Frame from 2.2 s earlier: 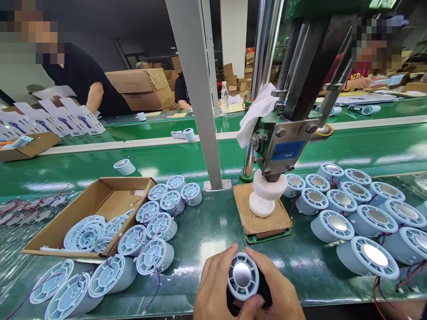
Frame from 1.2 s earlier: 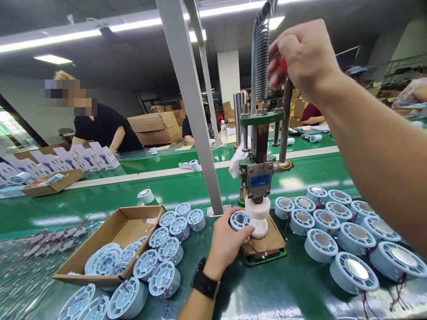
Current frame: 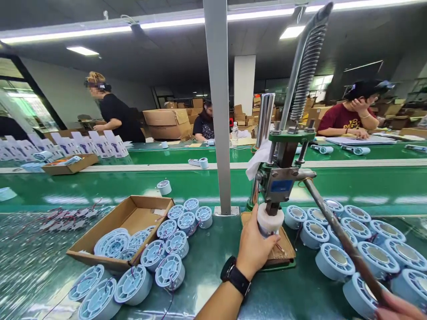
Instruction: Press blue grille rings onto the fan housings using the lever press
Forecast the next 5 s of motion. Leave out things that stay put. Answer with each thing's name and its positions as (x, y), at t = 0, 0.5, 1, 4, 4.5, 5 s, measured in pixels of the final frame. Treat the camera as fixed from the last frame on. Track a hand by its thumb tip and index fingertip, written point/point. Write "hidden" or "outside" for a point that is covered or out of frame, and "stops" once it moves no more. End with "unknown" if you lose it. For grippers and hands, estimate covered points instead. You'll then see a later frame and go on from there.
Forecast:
blue fan housing with grille and metal disc: (269, 230) (266, 232) (264, 230) hidden (227, 274) (236, 275)
metal disc with wires: hidden hidden hidden hidden (84, 208) (229, 268)
left hand: (277, 237)/(262, 203) (235, 219)/(224, 189) (177, 184)/(176, 179) (83, 232)/(80, 226) (89, 206)/(85, 205) (220, 270)/(230, 266)

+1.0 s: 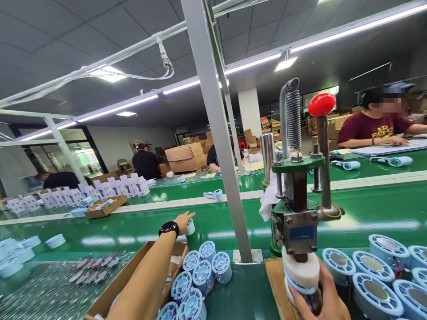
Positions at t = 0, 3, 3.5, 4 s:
blue fan housing with grille and metal disc: (304, 289) hidden outside outside
metal disc with wires: hidden hidden (115, 258) outside
left hand: (197, 223)/(196, 217) (113, 280)/(111, 273) (119, 256)/(116, 255) outside

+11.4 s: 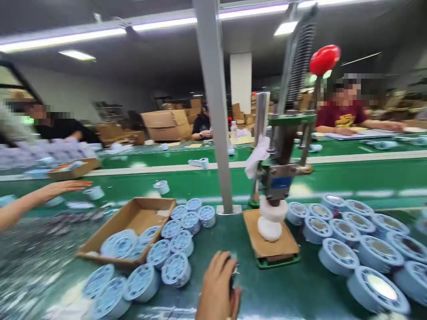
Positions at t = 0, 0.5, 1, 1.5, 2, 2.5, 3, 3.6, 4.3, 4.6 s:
blue fan housing with wires: (176, 269) (174, 279) (208, 280) (244, 282) (241, 283) (244, 289) (245, 287) (247, 286) stops
metal disc with wires: (234, 271) (229, 275) (252, 291) (263, 294) (243, 280) (243, 284) (243, 282) (245, 281) stops
left hand: (229, 292)/(235, 265) (185, 297)/(190, 276) unknown

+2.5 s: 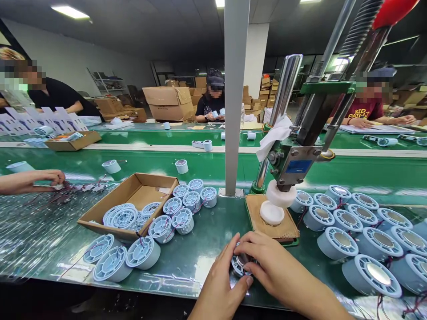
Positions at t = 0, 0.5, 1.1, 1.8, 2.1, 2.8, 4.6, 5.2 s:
blue fan housing with wires: (242, 264) (243, 263) (245, 262) (246, 262) (247, 262) (248, 264) (246, 265) (260, 267)
metal disc with wires: (243, 260) (244, 259) (245, 258) (246, 255) (246, 255) (248, 258) (248, 262) (263, 264)
blue grille ring: hidden hidden hidden hidden hidden hidden (175, 221) (225, 260)
left hand: (247, 276)/(239, 237) (243, 278)/(240, 236) (246, 275)/(242, 238) (249, 276)/(249, 238) (250, 276)/(249, 239) (253, 278)/(248, 239) (174, 217)/(176, 218) (226, 276)/(220, 239)
right hand: (249, 265)/(232, 258) (251, 264)/(234, 261) (252, 268)/(240, 263) (254, 269)/(243, 263) (256, 269)/(244, 265) (262, 267)/(247, 266) (251, 275)/(239, 249) (266, 282)/(254, 253)

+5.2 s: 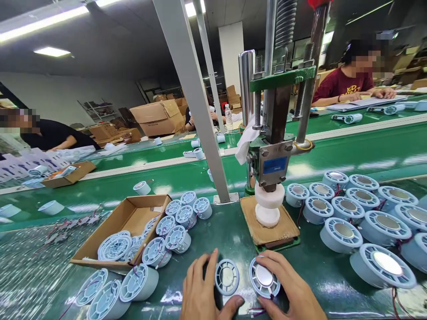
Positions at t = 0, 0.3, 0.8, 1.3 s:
blue fan housing with wires: (264, 277) (267, 279) (254, 277) (253, 275)
metal disc with wires: (264, 275) (267, 276) (253, 270) (252, 268)
blue grille ring: (227, 276) (230, 266) hidden hidden
left hand: (230, 292)/(220, 253) (228, 283)/(221, 246) (250, 287)/(241, 246) (253, 278)/(244, 248)
right hand: (272, 294)/(254, 263) (272, 293)/(259, 263) (260, 285)/(257, 251) (273, 280)/(252, 250)

